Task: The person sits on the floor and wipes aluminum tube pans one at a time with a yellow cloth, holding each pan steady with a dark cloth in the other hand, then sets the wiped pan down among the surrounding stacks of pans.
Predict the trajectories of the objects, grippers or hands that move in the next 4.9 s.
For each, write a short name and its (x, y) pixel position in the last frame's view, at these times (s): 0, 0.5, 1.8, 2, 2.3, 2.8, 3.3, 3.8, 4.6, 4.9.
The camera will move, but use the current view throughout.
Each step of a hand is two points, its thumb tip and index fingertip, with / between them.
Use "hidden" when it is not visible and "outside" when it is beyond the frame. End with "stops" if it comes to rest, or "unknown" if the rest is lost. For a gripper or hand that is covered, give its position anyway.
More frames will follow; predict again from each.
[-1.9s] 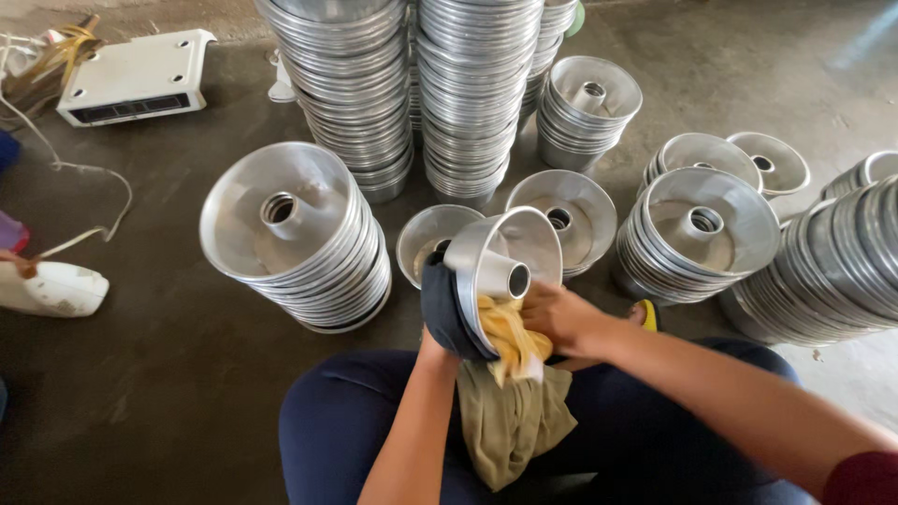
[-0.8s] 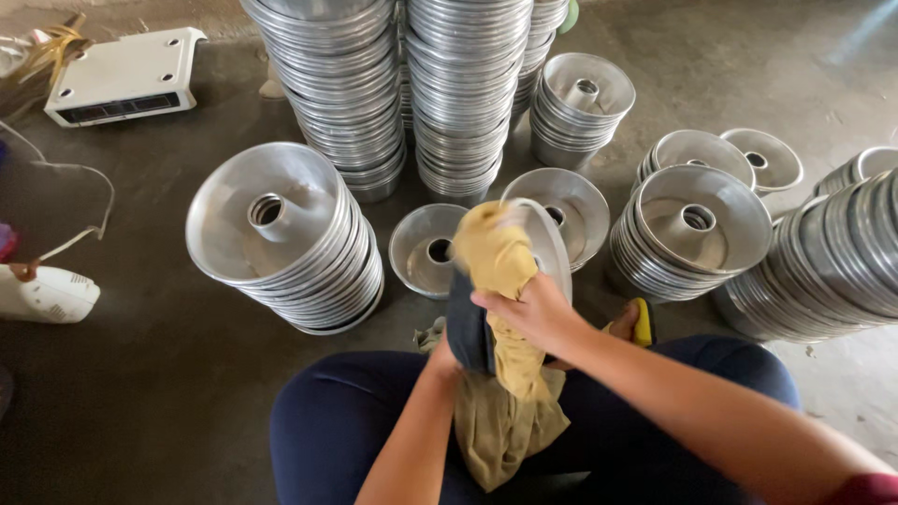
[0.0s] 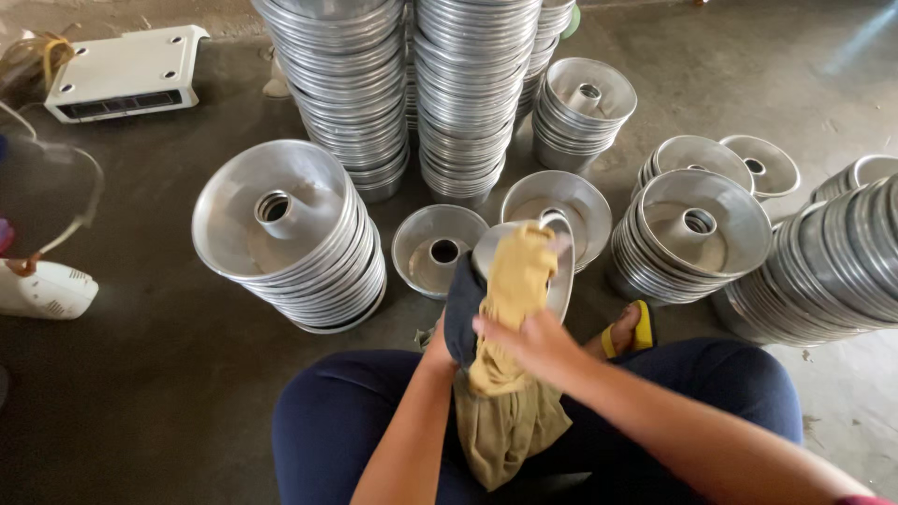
yellow cloth: (514, 295) (538, 317) (448, 197) (381, 196) (459, 186) (603, 244) (596, 245) (597, 254) (598, 263) (604, 268)
dark cloth: (462, 309) (464, 308) (486, 308) (482, 307) (482, 306) (485, 310) (490, 314) (500, 311) (507, 306) (512, 307)
aluminum tube pan: (530, 274) (508, 273) (332, 121) (259, 180) (267, 204) stops
aluminum tube pan: (558, 215) (558, 215) (558, 215) (558, 215) (558, 215) (558, 215) (547, 228) (538, 240) (536, 250) (541, 253)
left hand: (488, 308)/(490, 279) (470, 269)/(475, 254) (444, 273)/(456, 266) (447, 273)/(465, 270) (452, 273)/(474, 270) (455, 278)/(473, 272) (465, 278)/(486, 285) (482, 273)/(504, 270) (496, 282)/(484, 270) (505, 282)/(490, 265)
right hand: (489, 326)/(492, 312) (553, 311)/(527, 295) (458, 158)/(450, 154) (371, 167)/(366, 163) (463, 163)/(461, 154) (598, 226)/(617, 205) (595, 220)/(612, 205) (593, 225)/(605, 213) (590, 232)/(606, 223) (600, 239)/(618, 236)

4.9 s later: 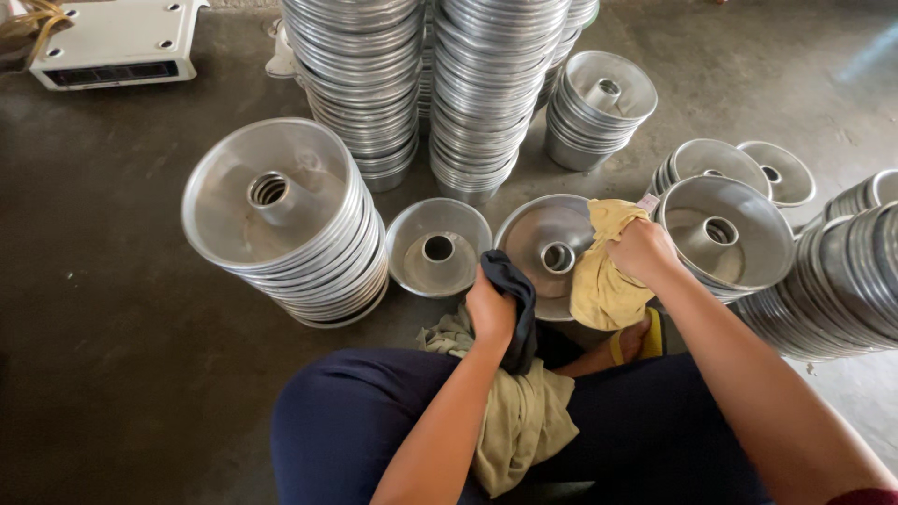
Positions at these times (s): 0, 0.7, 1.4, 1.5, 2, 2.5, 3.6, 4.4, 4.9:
yellow cloth: (608, 269) (565, 200) (569, 211) (569, 211) (569, 210) (576, 207) (592, 207) (606, 274) (640, 252)
dark cloth: (514, 306) (480, 318) (482, 320) (482, 320) (486, 318) (482, 317) (489, 312) (477, 314) (457, 297)
aluminum tube pan: (556, 257) (495, 194) (490, 203) (489, 202) (491, 204) (498, 196) (521, 203) (572, 230) (528, 280)
left hand: (508, 280)/(493, 262) (491, 306)/(465, 297) (513, 320)/(477, 308) (506, 314)/(470, 305) (497, 309)/(473, 288) (477, 295)/(453, 278) (449, 281)/(432, 276) (414, 280)/(471, 265) (444, 279)/(478, 268)
right hand: (606, 240)/(624, 238) (551, 211)/(566, 196) (536, 226)/(559, 202) (535, 226)/(561, 201) (537, 224)/(563, 199) (545, 218)/(568, 197) (569, 218)/(584, 203) (621, 246)/(613, 234) (617, 266)/(623, 233)

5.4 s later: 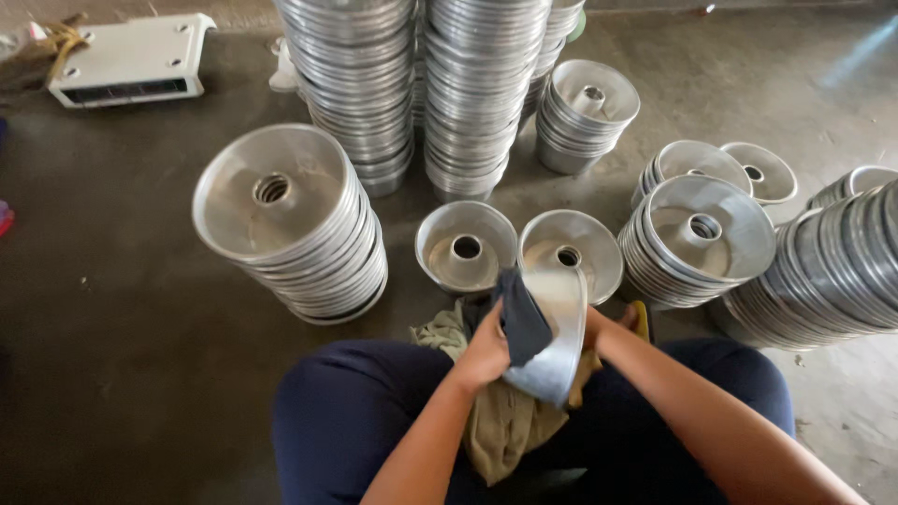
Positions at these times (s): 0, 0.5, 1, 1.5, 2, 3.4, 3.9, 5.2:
yellow cloth: (584, 373) (575, 392) (597, 366) (485, 319) (523, 315) (485, 347) (516, 327) (525, 317)
dark cloth: (521, 317) (514, 315) (473, 297) (458, 258) (476, 274) (458, 283) (440, 297) (435, 288)
aluminum tube pan: (547, 334) (540, 333) (543, 303) (530, 265) (533, 248) (541, 278) (499, 253) (501, 257)
left hand: (535, 335)/(516, 292) (532, 326)/(521, 294) (485, 289)/(484, 268) (478, 273)/(475, 249) (491, 288)/(494, 272) (482, 291)/(489, 281) (433, 274)/(468, 262) (428, 269)/(463, 259)
right hand: (531, 326)/(517, 313) (524, 328)/(512, 309) (560, 356)/(553, 341) (465, 308)/(471, 300) (513, 251)/(512, 260) (466, 338)/(468, 346) (491, 334)/(492, 304) (514, 327)/(505, 293)

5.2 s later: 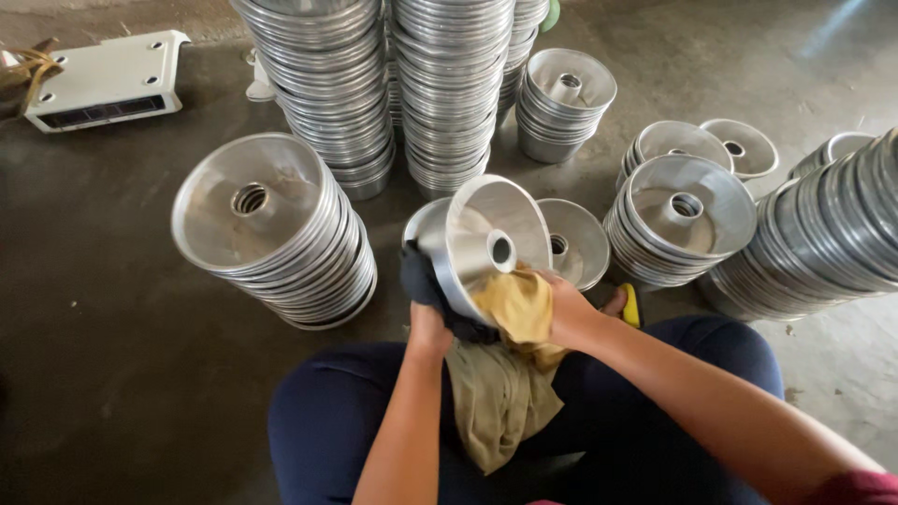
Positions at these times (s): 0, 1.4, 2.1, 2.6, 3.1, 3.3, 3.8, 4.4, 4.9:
yellow cloth: (519, 309) (510, 286) (495, 311) (523, 274) (544, 303) (543, 245) (597, 288) (360, 236) (565, 276)
dark cloth: (428, 288) (453, 272) (443, 275) (458, 273) (456, 281) (431, 276) (427, 289) (455, 299) (445, 284)
aluminum tube pan: (491, 251) (507, 233) (510, 253) (489, 224) (511, 274) (487, 256) (501, 242) (235, 155) (232, 191)
left hand: (419, 268)/(454, 256) (469, 276)/(467, 258) (460, 276)/(463, 259) (483, 280)/(483, 272) (467, 267)/(472, 260) (426, 257)/(448, 247) (405, 270)/(444, 247) (420, 273)/(439, 252) (400, 277)/(441, 266)
right hand: (509, 320)/(498, 287) (478, 289)/(485, 290) (462, 318)/(468, 314) (495, 290)/(500, 276) (558, 294)/(550, 274) (546, 254)/(540, 233) (564, 242)/(565, 232) (326, 150)/(336, 170) (571, 208)/(575, 200)

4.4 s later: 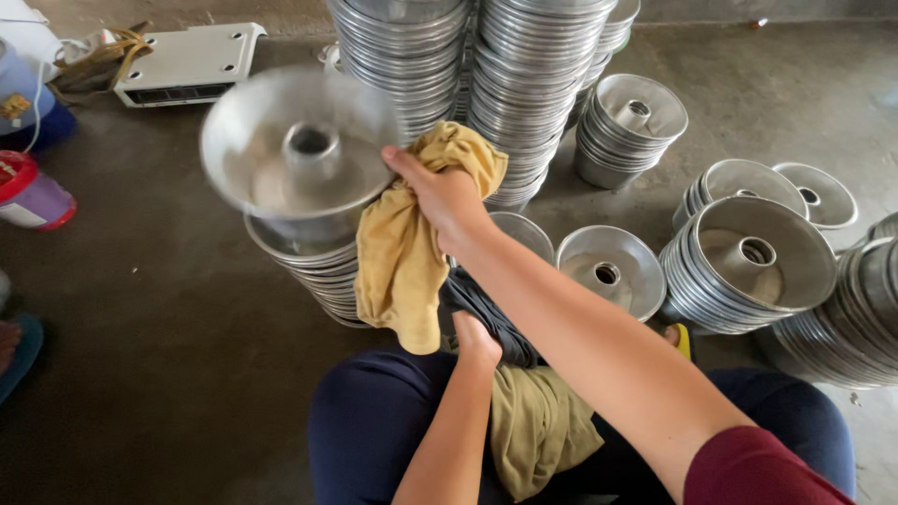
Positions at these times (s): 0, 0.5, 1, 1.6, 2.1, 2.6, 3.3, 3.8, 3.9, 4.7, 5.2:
yellow cloth: (410, 238) (607, 304) (646, 334) (654, 336) (637, 278) (623, 280) (617, 281) (604, 302) (594, 331) (586, 318) (585, 317)
dark cloth: (488, 311) (482, 296) (470, 306) (476, 309) (483, 327) (488, 329) (487, 326) (487, 311) (490, 308) (516, 308) (522, 310)
aluminum tube pan: (305, 147) (300, 180) stops
aluminum tube pan: (609, 275) (609, 275) (609, 275) (603, 260) (566, 218) (548, 222) (538, 227) (563, 219) (568, 224) (559, 304) (551, 302)
left hand: (457, 281)/(477, 263) (439, 283)/(481, 278) (421, 283)/(461, 283) (422, 284)/(464, 282) (423, 307)/(455, 293) (422, 309)/(453, 292) (416, 300)/(461, 303) (445, 287)/(475, 271) (453, 281)/(480, 264) (528, 299)/(531, 289) (537, 309)/(526, 287)
right hand: (391, 151)/(395, 172) (622, 236)/(627, 229) (622, 297)/(644, 267) (639, 281)/(649, 274) (612, 256)/(625, 239) (587, 268)/(595, 260) (582, 275)/(589, 262) (601, 259)/(605, 257) (599, 269)/(596, 266) (546, 328)/(542, 302) (532, 329)/(522, 291)

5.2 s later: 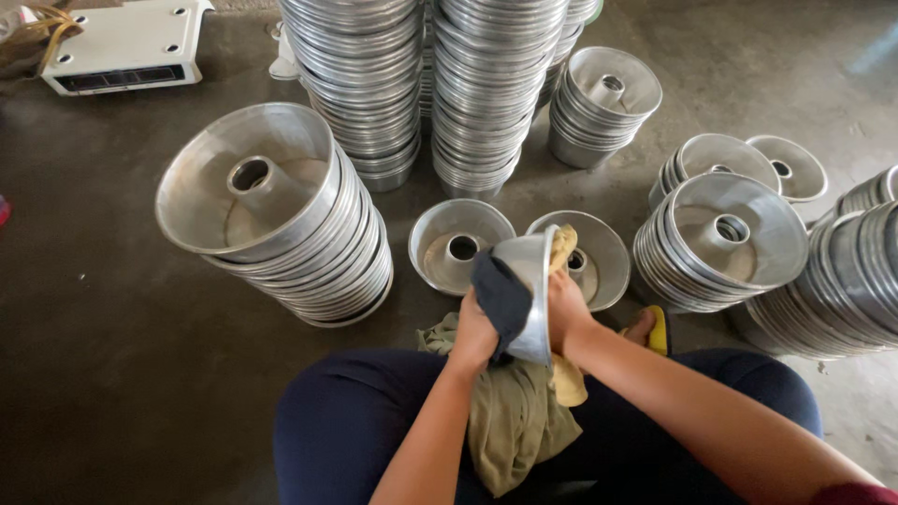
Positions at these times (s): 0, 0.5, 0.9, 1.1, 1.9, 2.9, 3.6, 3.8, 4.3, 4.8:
yellow cloth: (564, 302) (562, 303) (534, 330) (548, 385) (519, 327) (561, 330) (512, 325) (496, 334) (494, 343) (516, 342)
dark cloth: (501, 297) (476, 296) (477, 289) (503, 299) (464, 296) (505, 297) (464, 290) (447, 295) (455, 287) (476, 290)
aluminum tube pan: (528, 295) (515, 281) (517, 267) (546, 282) (544, 295) (576, 277) (542, 289) (522, 292) (526, 289) (539, 274)
left hand: (516, 297)/(504, 274) (487, 291)/(483, 277) (501, 296)/(493, 279) (529, 308)/(522, 285) (481, 287)/(488, 274) (521, 312)/(520, 283) (504, 317)/(489, 267) (447, 275)/(459, 257) (479, 284)/(469, 254) (498, 311)/(493, 270)
right hand: (512, 317)/(500, 278) (536, 276)/(511, 269) (544, 321)/(543, 301) (549, 253)/(536, 252) (470, 377)/(484, 321) (538, 282)/(538, 274) (466, 344)/(477, 289) (488, 393)/(483, 351) (479, 391)/(480, 355) (499, 330)/(498, 307)

